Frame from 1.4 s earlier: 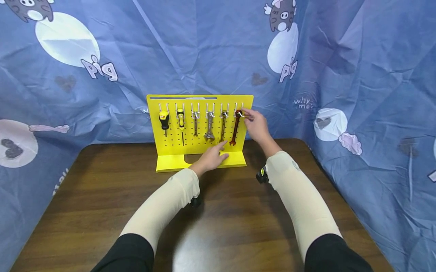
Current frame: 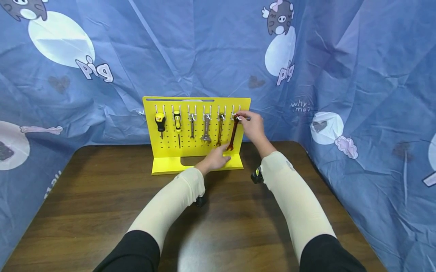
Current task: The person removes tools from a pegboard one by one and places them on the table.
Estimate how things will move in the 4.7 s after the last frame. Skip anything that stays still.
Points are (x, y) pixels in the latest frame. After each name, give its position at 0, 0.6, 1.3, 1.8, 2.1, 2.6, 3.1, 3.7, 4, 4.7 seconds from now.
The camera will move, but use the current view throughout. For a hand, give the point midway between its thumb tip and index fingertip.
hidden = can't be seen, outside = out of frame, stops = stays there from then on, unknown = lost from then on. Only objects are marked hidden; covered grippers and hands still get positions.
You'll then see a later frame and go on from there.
red combination wrench: (234, 133) (234, 136) (236, 139) (237, 141) (238, 142) (239, 150) (240, 170) (240, 185) (240, 189) (241, 194)
left hand: (228, 149) (227, 151) (230, 157) (231, 159) (233, 161) (236, 172) (237, 191) (239, 205) (238, 208) (237, 210)
right hand: (235, 116) (235, 117) (236, 118) (237, 118) (237, 119) (236, 127) (234, 145) (233, 161) (234, 164) (235, 169)

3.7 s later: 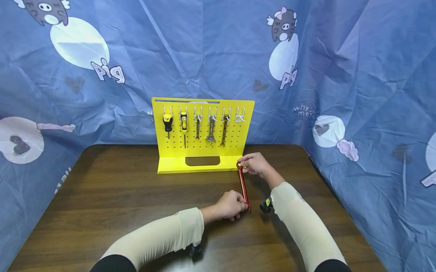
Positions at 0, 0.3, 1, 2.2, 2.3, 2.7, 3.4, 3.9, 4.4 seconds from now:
red combination wrench: (243, 185) (243, 189) (243, 194) stops
left hand: (242, 205) (241, 208) (240, 209) (240, 208) (239, 203) (228, 178) (218, 153) (218, 148) (220, 150)
right hand: (237, 161) (237, 165) (238, 169) (238, 163) (232, 155) (226, 131) (224, 119) stops

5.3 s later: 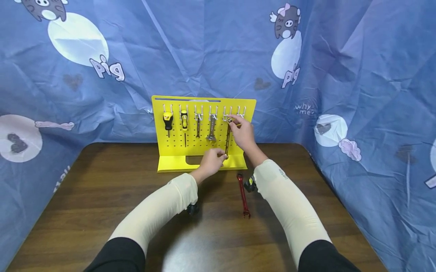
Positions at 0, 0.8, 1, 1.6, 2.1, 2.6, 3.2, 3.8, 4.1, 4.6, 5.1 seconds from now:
gold combination wrench: (228, 138) (230, 141) (231, 147) (232, 174) (232, 186) (230, 191) (230, 194) stops
left hand: (225, 155) (227, 159) (227, 166) (230, 191) (230, 204) (229, 208) (229, 209) (228, 209) (228, 207) (222, 179) (213, 160)
right hand: (226, 120) (228, 122) (230, 128) (226, 152) (226, 165) (225, 171) (225, 174) (225, 176) (224, 173) (218, 158) (213, 142)

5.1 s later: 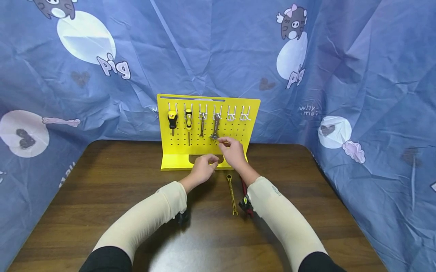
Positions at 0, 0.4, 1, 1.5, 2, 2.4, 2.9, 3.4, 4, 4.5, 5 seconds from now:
silver adjustable wrench: (216, 127) (216, 127) (216, 129) (217, 133) (217, 134) (219, 135) (219, 137) (222, 147) (221, 176) (219, 185) (219, 188)
left hand: (216, 160) (210, 144) (212, 139) (213, 142) (214, 144) (215, 147) (215, 150) (218, 160) (217, 185) (215, 193) (214, 195)
right hand: (217, 141) (217, 124) (216, 118) (215, 117) (216, 118) (217, 118) (218, 119) (220, 128) (219, 157) (217, 165) (216, 168)

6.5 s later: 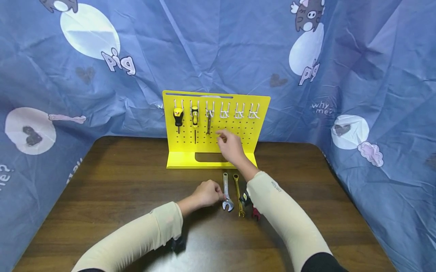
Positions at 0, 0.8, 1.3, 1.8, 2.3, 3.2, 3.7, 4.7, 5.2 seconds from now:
small silver combination wrench: (209, 123) (208, 123) (209, 125) (210, 129) (211, 132) (213, 154) (213, 176) (213, 186) (213, 188)
left hand: (221, 194) (204, 135) (205, 135) (207, 140) (209, 144) (212, 165) (210, 185) (209, 194) (209, 194)
right hand: (215, 136) (207, 114) (207, 114) (208, 116) (209, 117) (211, 137) (210, 159) (210, 170) (211, 171)

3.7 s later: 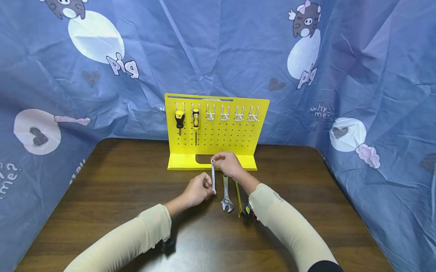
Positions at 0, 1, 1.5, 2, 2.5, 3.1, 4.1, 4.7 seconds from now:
small silver combination wrench: (213, 177) (213, 187) stops
left hand: (211, 186) (210, 195) (210, 195) (210, 189) (197, 150) (194, 142) (196, 147) (194, 150)
right hand: (210, 161) (211, 171) (211, 172) (209, 164) (201, 132) (194, 118) stops

